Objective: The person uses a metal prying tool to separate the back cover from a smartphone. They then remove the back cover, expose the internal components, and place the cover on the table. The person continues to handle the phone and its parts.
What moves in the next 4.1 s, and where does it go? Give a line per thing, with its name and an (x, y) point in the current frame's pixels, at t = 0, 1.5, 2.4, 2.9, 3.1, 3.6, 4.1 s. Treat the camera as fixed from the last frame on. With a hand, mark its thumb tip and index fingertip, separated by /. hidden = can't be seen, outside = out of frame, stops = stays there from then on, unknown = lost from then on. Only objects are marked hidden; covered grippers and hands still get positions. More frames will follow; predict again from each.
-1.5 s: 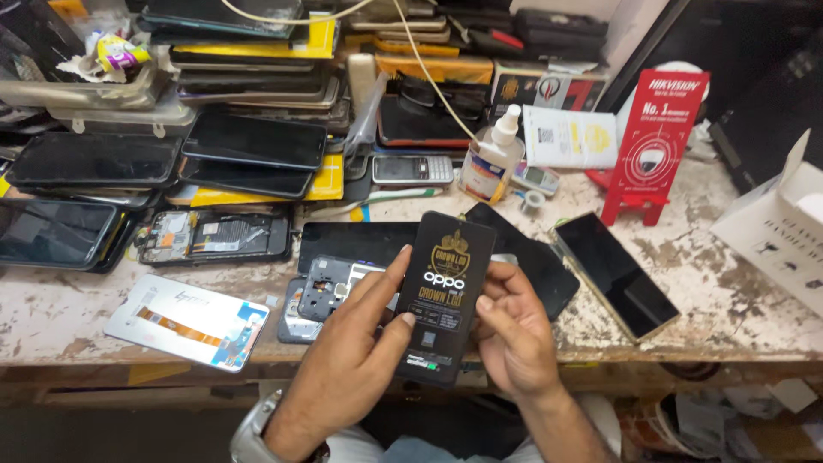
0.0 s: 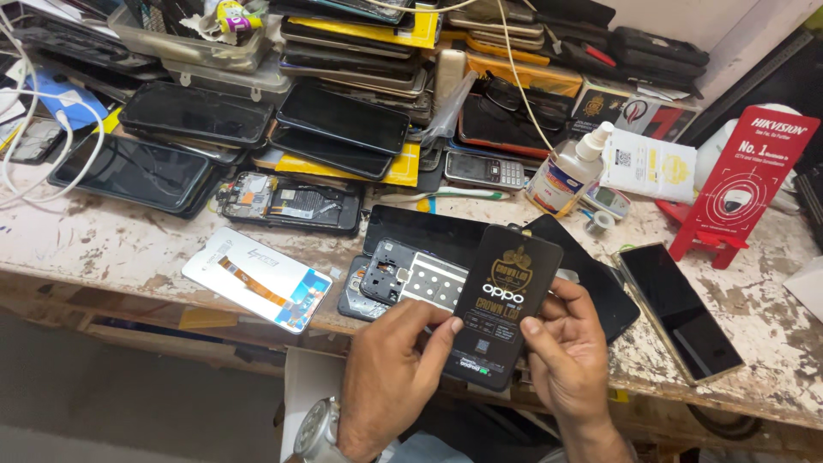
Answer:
black Oppo Crown LCD screen: (503, 306) (507, 298) (524, 291) (524, 285) (520, 278) (535, 274) (565, 251)
silver display panel with orange flex cable: (256, 278) (256, 278) (256, 278) (279, 281) (287, 282) (155, 320) outside
left hand: (455, 325)/(446, 324) (413, 304)/(405, 307) (286, 313)/(307, 332) (319, 326)/(314, 326) (322, 323)/(319, 313) (231, 347)/(240, 344) (203, 461)/(224, 462)
right hand: (529, 321)/(541, 280) (536, 308)/(545, 272) (549, 305)/(559, 266) (548, 298)/(560, 264) (544, 294)/(555, 265) (559, 288)/(570, 257) (585, 267)/(587, 233)

